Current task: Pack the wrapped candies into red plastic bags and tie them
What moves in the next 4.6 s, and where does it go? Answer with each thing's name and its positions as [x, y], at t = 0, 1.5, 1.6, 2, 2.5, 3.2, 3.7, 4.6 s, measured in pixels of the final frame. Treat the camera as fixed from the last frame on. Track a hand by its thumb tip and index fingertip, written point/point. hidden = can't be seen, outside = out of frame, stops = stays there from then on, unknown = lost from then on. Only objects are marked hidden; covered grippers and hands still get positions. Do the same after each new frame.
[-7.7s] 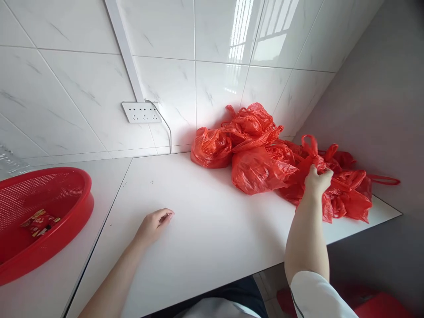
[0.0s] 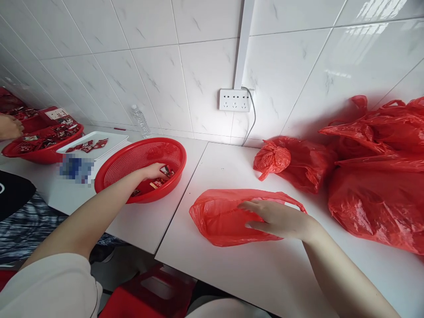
red plastic bag: [233, 216] [242, 205] hidden hidden hidden [248, 210] [277, 204] [260, 215]
bunch of red and gold wrapped candies: [161, 177] [247, 204] [247, 204] [247, 204] [247, 204] [245, 207] [251, 208] [263, 210]
dark red wrapped candy: [135, 193] [135, 193] [135, 192] [169, 198] [233, 208] [242, 216] [246, 216] [256, 217]
left hand: [171, 180]/[172, 173] [163, 176]/[155, 171] [158, 180]/[150, 171] unknown
right hand: [251, 222]/[239, 212] [264, 200]/[262, 204] unknown

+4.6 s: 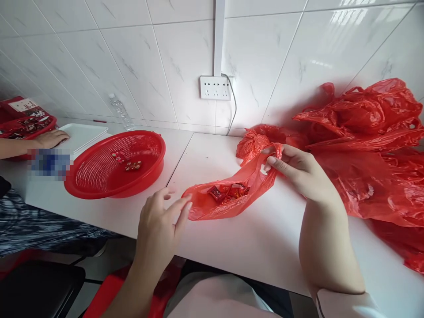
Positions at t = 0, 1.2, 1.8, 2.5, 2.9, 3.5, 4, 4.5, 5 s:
red plastic bag: [227, 194] [219, 189] [222, 168] [225, 173] [229, 174] [223, 195] [222, 181] [221, 189] [215, 183]
dark red wrapped candy: [215, 193] [207, 192] hidden hidden hidden hidden hidden hidden hidden
left hand: [191, 210]/[193, 198] [193, 229]/[190, 171] [220, 167]/[220, 164] [224, 166]/[228, 166] [217, 158]/[221, 166] [221, 163]/[230, 180] [221, 160]/[231, 162] [219, 163]/[218, 179] [210, 160]/[220, 161]
right hand: [270, 159]/[267, 162] [253, 179]/[245, 184] [230, 171]/[229, 156] [231, 163]/[232, 161] [234, 155]/[237, 160] [237, 167]/[234, 167] [234, 180]/[239, 182] [219, 165]/[217, 173] [222, 165]/[224, 170]

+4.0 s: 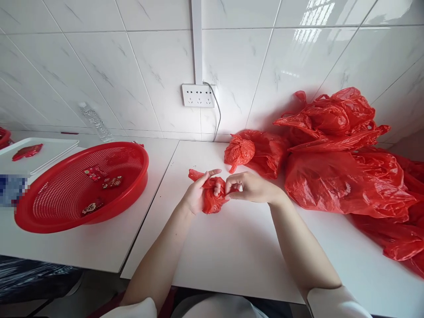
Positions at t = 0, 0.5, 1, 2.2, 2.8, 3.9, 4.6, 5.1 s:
red plastic bag: [213, 194] [213, 203] [206, 197] [232, 190] outside hidden hidden hidden
balled bundle of red plastic bags: [240, 150] [240, 150] [240, 150] [240, 150] [240, 150] [219, 170] [219, 186] [204, 165]
loose red plastic bag: [268, 154] [268, 154] [268, 154] [268, 154] [268, 154] [249, 153] [240, 159] [247, 167]
left hand: [210, 172]/[221, 173] [209, 175]/[208, 192] [199, 174]/[210, 173] [203, 165]/[206, 171] [207, 171]/[208, 173] [216, 181]/[207, 163] [205, 180]/[205, 173] [188, 168]/[185, 165]
right hand: [226, 193]/[231, 194] [209, 177]/[207, 185] [212, 177]/[214, 182] [232, 193]/[231, 187] outside [231, 170]/[230, 161] [236, 176]/[230, 171] [258, 161]/[258, 164]

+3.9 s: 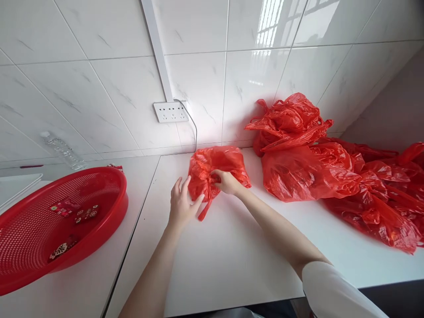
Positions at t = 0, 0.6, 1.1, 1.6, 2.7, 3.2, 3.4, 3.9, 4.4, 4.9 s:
balled bundle of red plastic bags: [202, 184] [200, 202] [181, 183] [229, 154] stops
loose red plastic bag: [229, 163] [219, 170] [228, 176] [233, 165] [238, 156] [247, 137] stops
red plastic bag: hidden hidden hidden hidden [207, 186] [209, 203] [213, 207] [210, 216] [209, 222] [209, 200]
left hand: [199, 196]/[189, 179] [188, 197]/[188, 190] [171, 188]/[167, 185] unknown
right hand: [215, 182]/[212, 173] [218, 187]/[213, 183] [237, 169]/[238, 172] [253, 148]/[254, 155] [257, 150]/[258, 148] [252, 164]/[260, 158] [243, 170]/[243, 173] [218, 211]/[214, 205] [236, 185]/[229, 164] [253, 148]/[247, 134]

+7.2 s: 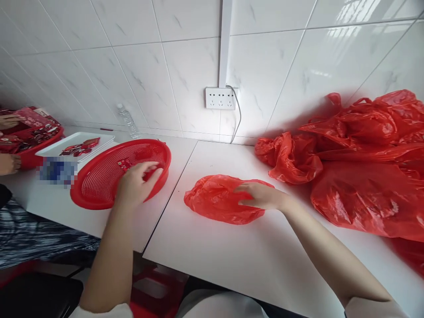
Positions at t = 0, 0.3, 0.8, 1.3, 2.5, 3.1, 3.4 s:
red plastic colander basket: [122, 173] [122, 173] [114, 165] [134, 158] [136, 164] [147, 163] [148, 162]
bunch of red patterned wrapped candies: [139, 172] [139, 172] [146, 186] [156, 185] [224, 183] [234, 197] [238, 202]
right hand: [242, 201]/[232, 195] [237, 194]/[230, 195] [190, 196]/[180, 185] [147, 196]/[162, 166] [214, 188]/[208, 184] [228, 201]/[225, 196] [198, 260]/[190, 256]

